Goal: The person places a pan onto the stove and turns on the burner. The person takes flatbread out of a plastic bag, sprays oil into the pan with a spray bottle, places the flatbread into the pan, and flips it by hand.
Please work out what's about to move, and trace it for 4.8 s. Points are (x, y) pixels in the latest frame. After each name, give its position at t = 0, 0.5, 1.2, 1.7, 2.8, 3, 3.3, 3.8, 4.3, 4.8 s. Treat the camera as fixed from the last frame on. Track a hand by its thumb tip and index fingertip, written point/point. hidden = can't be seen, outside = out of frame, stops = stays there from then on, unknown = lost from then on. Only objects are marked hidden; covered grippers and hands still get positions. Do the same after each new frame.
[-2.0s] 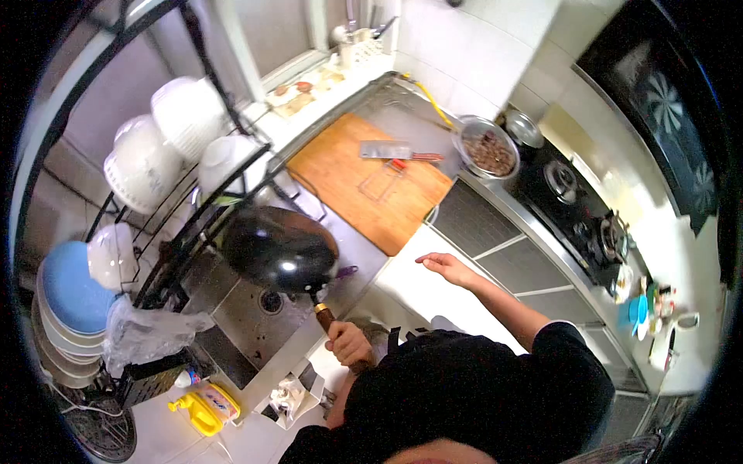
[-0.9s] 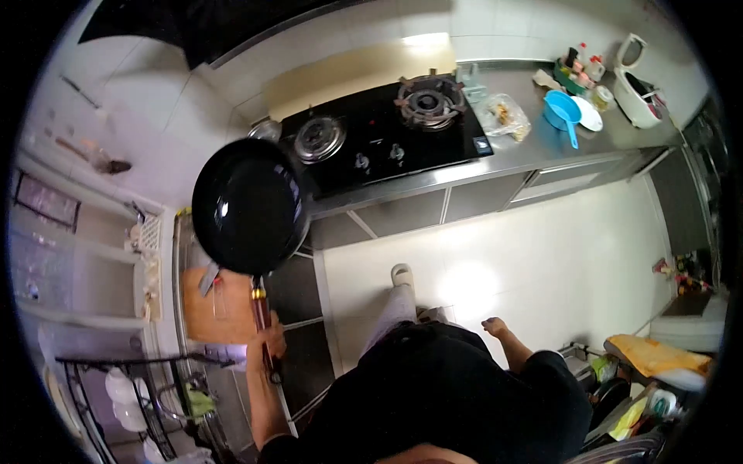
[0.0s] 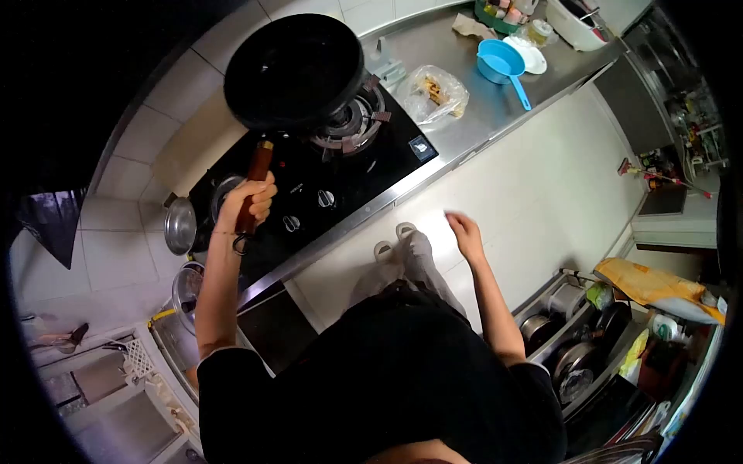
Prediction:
black wok with wooden handle: (295, 75) (208, 141) (207, 167) (217, 153) (230, 150) (230, 151) (232, 149) (262, 99) (329, 94) (327, 104)
metal burner grate with prongs: (352, 119) (341, 114) (333, 115) (341, 116) stops
left hand: (266, 179)/(267, 182) (219, 240)/(224, 236) (225, 256)/(228, 251) (228, 245)/(230, 240) (237, 235)/(239, 233) (236, 235)/(238, 233) (237, 235)/(240, 232) (247, 209)/(249, 205) (302, 185)/(304, 188) (286, 187)/(306, 190)
right hand: (451, 219)/(448, 215) (394, 118)/(392, 121) (367, 127)/(369, 129) (379, 127)/(380, 130) (372, 128)/(375, 133) (372, 131)/(376, 137) (371, 130)/(375, 137) (410, 189)/(418, 196) (415, 215)/(415, 201) (407, 215)/(408, 203)

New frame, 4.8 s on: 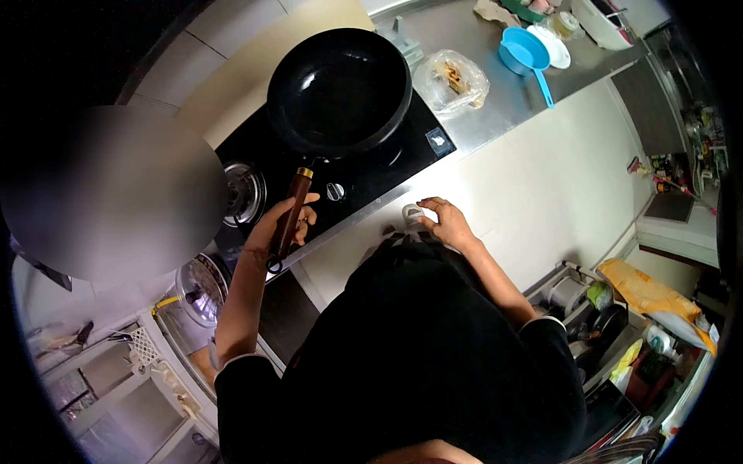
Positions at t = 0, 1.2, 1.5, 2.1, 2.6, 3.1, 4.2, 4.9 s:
left hand: (295, 196)/(316, 195) (240, 316)/(246, 308) (172, 350)/(175, 345) (151, 311)/(154, 312) (156, 305)/(157, 307) (155, 305)/(156, 308) (152, 310)/(152, 310) (318, 355)/(322, 354)
right hand: (422, 218)/(422, 205) (395, 203)/(395, 193) (374, 228)/(355, 194) (378, 322)/(383, 307) (355, 345)/(366, 333) (356, 363)/(370, 358) (320, 323)/(327, 311) (319, 200)/(340, 189)

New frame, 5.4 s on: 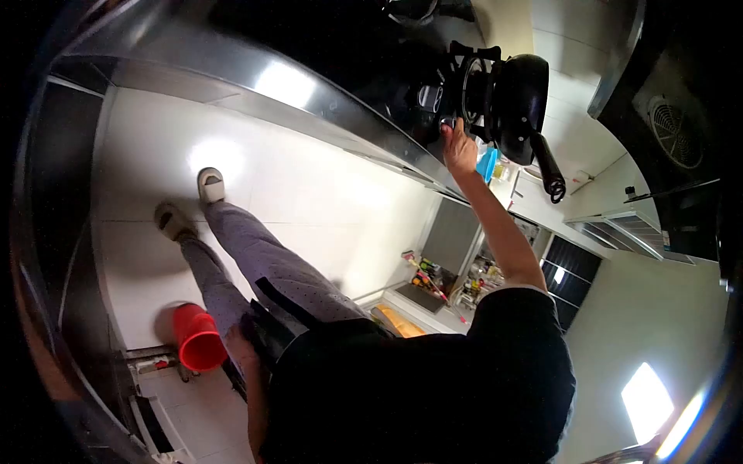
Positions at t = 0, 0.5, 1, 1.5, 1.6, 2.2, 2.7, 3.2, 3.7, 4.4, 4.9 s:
left hand: (245, 329)/(242, 324) (246, 335)/(237, 330) (245, 335)/(238, 329) (235, 341)/(234, 341) (227, 342)/(225, 346) (369, 281)/(355, 276) (557, 188)/(559, 170) (585, 215)/(592, 199) (601, 333)/(600, 330) (571, 295)/(571, 291) (493, 177)/(498, 170)
right hand: (444, 126)/(457, 121) (443, 127)/(455, 124) (444, 127)/(456, 121) (388, 278)/(396, 275) (368, 312)/(372, 305) (380, 283)/(384, 263) (400, 256)/(401, 246) (410, 251)/(409, 241) (422, 254)/(425, 241) (467, 219)/(457, 214) (490, 192)/(482, 188)

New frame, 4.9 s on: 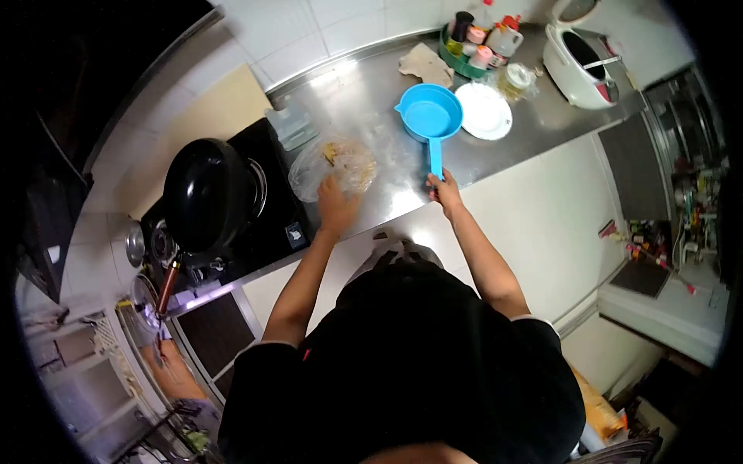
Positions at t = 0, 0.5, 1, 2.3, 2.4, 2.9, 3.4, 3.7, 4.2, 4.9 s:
clear plastic bag of flatbread: (333, 168) (363, 184) (361, 189) (373, 178) stops
black rice cooker inner pot: (583, 53) (583, 53) (583, 53) (583, 53) (583, 53) (583, 53) (583, 53) (583, 53) (586, 55) (633, 44)
steel ladle: (599, 63) (599, 63) (599, 63) (599, 63) (599, 63) (599, 63) (599, 63) (599, 63) (595, 54) (637, 40)
left hand: (350, 190)/(340, 177) (401, 212)/(400, 207) (333, 183)/(332, 179) (522, 173)/(522, 171) (530, 169)/(528, 169) (538, 185)/(538, 184) (579, 147)/(576, 148) (595, 69)/(591, 72) (571, 58)/(566, 61) (620, 52)/(622, 59)
right hand: (428, 175)/(435, 170) (428, 211)/(423, 213) (387, 189)/(398, 185) (550, 87)/(546, 83) (543, 78)/(538, 75) (549, 98)/(547, 95) (626, 130)/(628, 123) (615, 62)/(612, 67) (597, 47)/(595, 55) (632, 35)/(633, 39)

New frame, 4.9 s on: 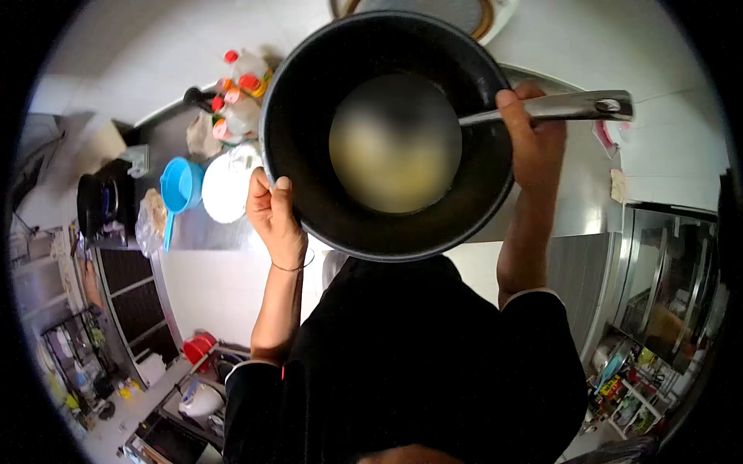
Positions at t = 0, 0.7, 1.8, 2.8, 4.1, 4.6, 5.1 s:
black rice cooker inner pot: (389, 136) (215, 239) (299, 229) (297, 213) stops
steel ladle: (499, 115) (235, 238) (311, 241) (302, 233) stops
left hand: (283, 174)/(278, 198) (167, 287)/(172, 295) (250, 230)/(243, 236) (224, 301)/(232, 302) (120, 329)/(122, 318) (141, 328)/(143, 330) (84, 288)/(75, 283)
right hand: (499, 94)/(507, 108) (242, 203)/(278, 213) (335, 237)/(346, 246) (220, 314)/(221, 304) (154, 307)/(145, 303) (134, 299)/(125, 299) (119, 291)/(116, 282)

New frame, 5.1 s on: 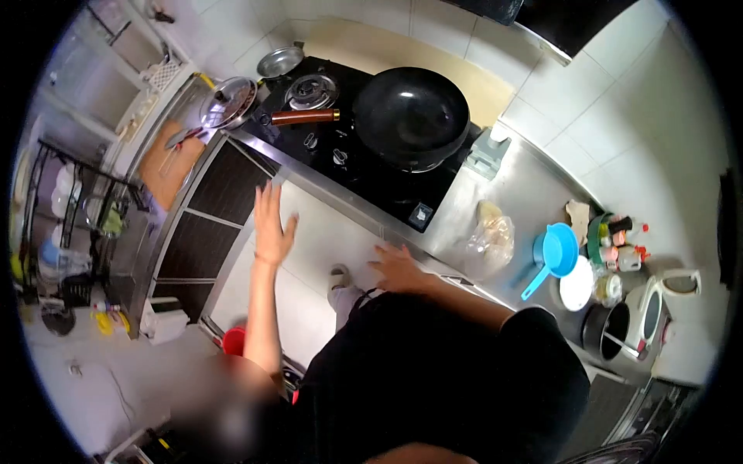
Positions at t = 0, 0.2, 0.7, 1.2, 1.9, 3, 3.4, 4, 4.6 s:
clear plastic bag of flatbread: (488, 238) (488, 238) (488, 238) (488, 238) (497, 234) (477, 239) (468, 233) (482, 254) (469, 267)
left hand: (295, 216)/(279, 184) (293, 130)/(289, 98) (301, 115)/(303, 104) (272, 187)/(281, 180) (371, 267)/(375, 259) (482, 223)/(479, 225) (466, 252)/(464, 247) (489, 194)/(484, 202) (465, 198)/(471, 204)
right hand: (378, 286)/(371, 263) (387, 268)/(392, 247) (350, 288)/(363, 275) (402, 279)/(424, 272) (538, 229)/(531, 226) (484, 259)/(496, 261) (478, 248)/(484, 244) (506, 269)/(500, 260) (507, 283)/(507, 266)

